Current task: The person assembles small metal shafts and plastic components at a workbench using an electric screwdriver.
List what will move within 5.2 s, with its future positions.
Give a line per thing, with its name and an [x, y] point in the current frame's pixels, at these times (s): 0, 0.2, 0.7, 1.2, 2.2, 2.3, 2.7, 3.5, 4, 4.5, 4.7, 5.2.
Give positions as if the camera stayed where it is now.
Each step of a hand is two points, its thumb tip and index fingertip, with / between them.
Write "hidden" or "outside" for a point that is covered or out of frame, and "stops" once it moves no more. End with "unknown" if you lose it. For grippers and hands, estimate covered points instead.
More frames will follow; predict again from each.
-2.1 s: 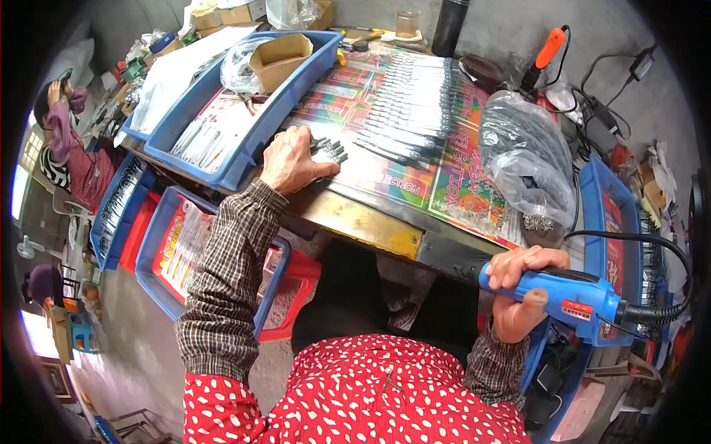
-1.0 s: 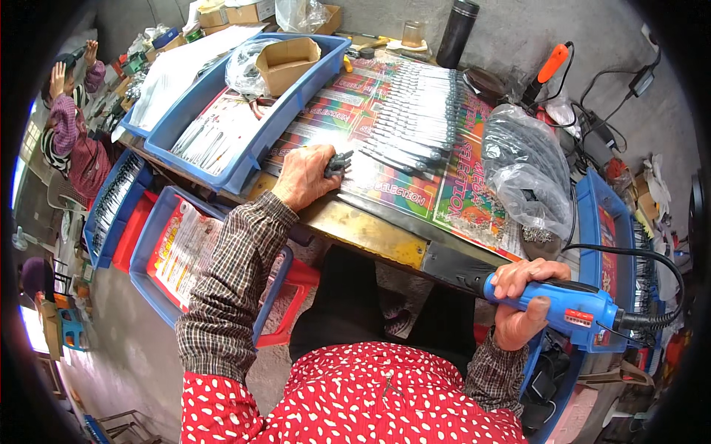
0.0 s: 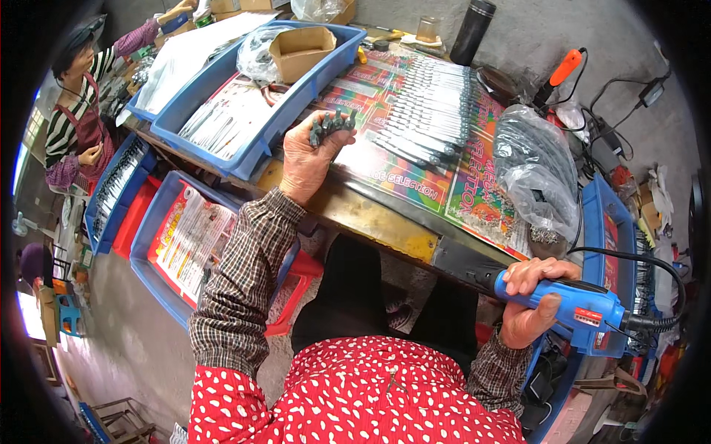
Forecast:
bundle of metal shafts with black tips: [331, 125] [324, 144] [205, 256] [203, 267] [206, 268] [205, 267] [203, 268] hidden hidden hidden hidden hidden
metal shaft with black plastic tip: [405, 155] [405, 155] [405, 155] [405, 155] [405, 155] [405, 155] [405, 155] [405, 155] [405, 155] [421, 162] [427, 165] [430, 166]
left hand: [348, 131]/[346, 116] [349, 154]/[347, 137] [213, 264]/[210, 252] [209, 276]/[206, 263] [210, 281]/[211, 260] [209, 282]/[210, 260] [199, 278]/[205, 257] [230, 239]/[232, 231] [391, 188]/[402, 183] unknown
right hand: [556, 301]/[550, 267] [561, 300]/[554, 266] [573, 289]/[561, 258] [577, 287]/[562, 263] [575, 283]/[562, 257] [575, 283]/[562, 257] [574, 284]/[563, 258] [562, 290]/[556, 260] [547, 300]/[553, 270] [556, 300]/[558, 271] stops

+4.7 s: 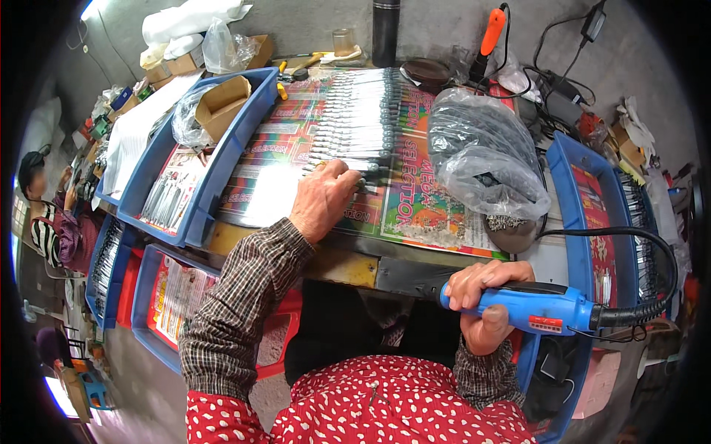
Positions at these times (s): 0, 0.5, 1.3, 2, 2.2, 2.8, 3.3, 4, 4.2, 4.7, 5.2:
blue electric screwdriver: [529, 306] [528, 306] [541, 255] [530, 232] [530, 231] [531, 241] [531, 252] [527, 253] [528, 256] [532, 257] [534, 258]
metal shaft with black plastic tip: [358, 186] [363, 186] [349, 173] [383, 228] [391, 237] [404, 251] [403, 252] [405, 250] [406, 251] [393, 251] [396, 252]
left hand: [349, 188]/[356, 175] [353, 188]/[360, 174] [348, 183]/[349, 163] [385, 236]/[387, 223] [387, 246]/[393, 231] [397, 260]/[403, 250] [397, 260]/[400, 254] [394, 259]/[407, 242] stops
right hand: [491, 316]/[496, 274] [489, 312]/[497, 275] [511, 244]/[514, 221] [499, 216]/[506, 201] [500, 217]/[505, 200] [532, 236]/[518, 208] [559, 263]/[527, 217] [545, 259]/[519, 217] [545, 261]/[519, 221] [552, 264]/[526, 222] [555, 264]/[526, 221]

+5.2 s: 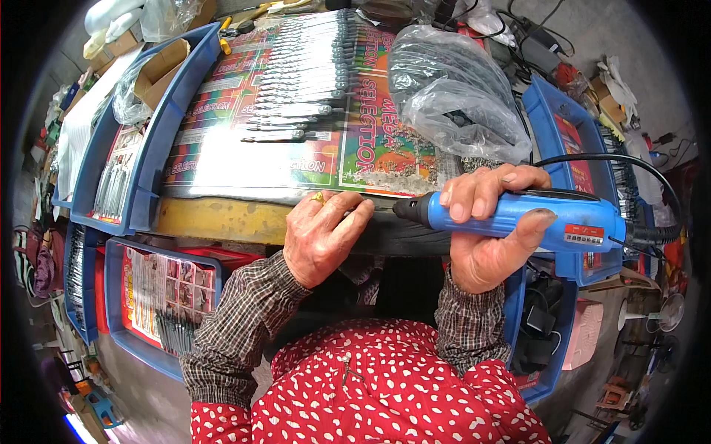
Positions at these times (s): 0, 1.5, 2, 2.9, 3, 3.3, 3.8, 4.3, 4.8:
blue electric screwdriver: [526, 216] [525, 235] [531, 242] [532, 241] [534, 240] [525, 233] [529, 239] [527, 265] [512, 278]
metal shaft with black plastic tip: [355, 211] [363, 206] [363, 201] [364, 207] [364, 208] [362, 212] [360, 213] [345, 242] [348, 260]
left hand: [353, 216]/[366, 204] [356, 212]/[359, 197] [355, 210]/[358, 196] [355, 212]/[360, 201] [355, 213]/[360, 202] [356, 217]/[361, 206] [355, 219]/[358, 204] [345, 249]/[346, 241] [350, 265]/[357, 260]
right hand: [553, 227]/[512, 172] [536, 243]/[511, 191] [537, 251]/[517, 197] [548, 251]/[521, 193] [549, 248]/[522, 191] [558, 244]/[510, 186] [557, 255]/[521, 190] [548, 283]/[524, 212] [519, 304]/[506, 224]

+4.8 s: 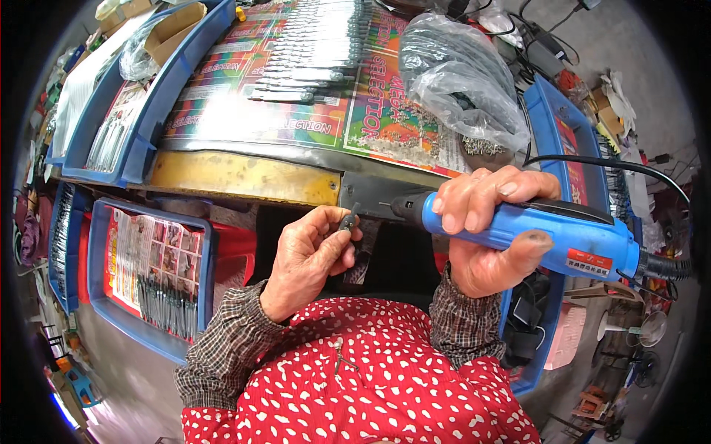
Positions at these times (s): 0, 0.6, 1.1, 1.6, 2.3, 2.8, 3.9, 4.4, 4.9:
blue electric screwdriver: [527, 229] [513, 240] [507, 238] [500, 230] [492, 223] [490, 224] [526, 238] [534, 224] [531, 207]
metal shaft with black plastic tip: [348, 224] [360, 229] [367, 219] [368, 218] [369, 217] [370, 216] [363, 234] [248, 132] [200, 145]
left hand: [349, 229]/[356, 226] [365, 228]/[371, 231] [373, 222]/[373, 228] [374, 222]/[375, 227] [375, 222]/[377, 228] [377, 223]/[377, 227] [367, 234]/[369, 229] [245, 136]/[245, 127] [255, 110]/[260, 94]
right hand: [536, 250]/[517, 180] [496, 278]/[499, 194] [491, 278]/[495, 197] [473, 275]/[484, 194] [499, 260]/[455, 174] [444, 283]/[458, 182] [479, 273]/[495, 194] [491, 239]/[498, 182] [501, 223]/[499, 173]

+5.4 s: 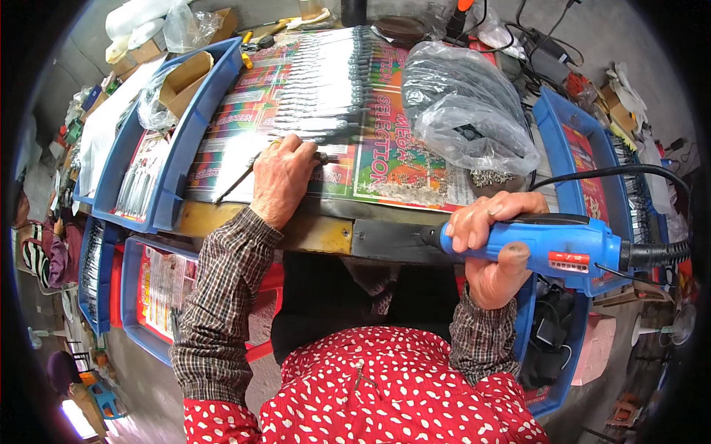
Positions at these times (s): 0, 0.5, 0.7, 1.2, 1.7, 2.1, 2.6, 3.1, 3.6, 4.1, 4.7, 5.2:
blue electric screwdriver: [531, 243] [524, 219] [518, 203] [515, 197] [524, 216] [525, 222] [524, 224] [529, 216] [516, 196] [524, 222] [527, 225] [530, 228]
metal shaft with black plastic tip: [317, 158] [334, 166] [338, 172] [354, 194] [384, 224] stops
left hand: [314, 161]/[310, 154] [336, 174]/[333, 162] [341, 177]/[345, 159] [355, 201]/[357, 186] [379, 231]/[386, 221] [379, 231]/[381, 226] [375, 228]/[386, 207] [377, 234]/[387, 218] [376, 235]/[385, 221] [379, 231]/[381, 223] [377, 228]/[388, 211] [378, 231]/[388, 216]
right hand: [504, 254]/[504, 206] [493, 207]/[498, 178] [488, 191]/[492, 166] [488, 183]/[492, 160] [537, 221]/[513, 178] [560, 248]/[521, 187] [557, 246]/[519, 187] [556, 220]/[513, 178] [497, 184]/[494, 161] [560, 246]/[517, 185] unknown

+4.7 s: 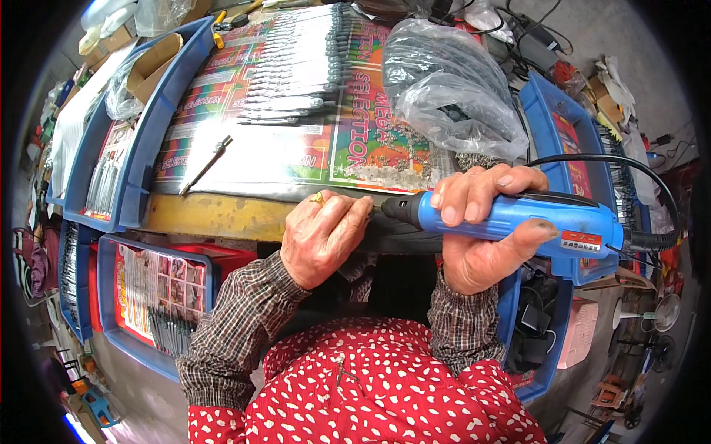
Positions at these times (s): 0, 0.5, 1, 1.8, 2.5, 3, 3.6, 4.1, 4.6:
blue electric screwdriver: [524, 219] [527, 221] [534, 234] [508, 276] [480, 284] [474, 285] [465, 267] [453, 290] [447, 279]
metal shaft with black plastic tip: [367, 212] [364, 211] [367, 210] [336, 249] [361, 247] stops
left hand: [355, 215]/[367, 198] [356, 218]/[367, 202] [354, 219]/[361, 199] [339, 256]/[343, 247] [364, 253]/[366, 257] stops

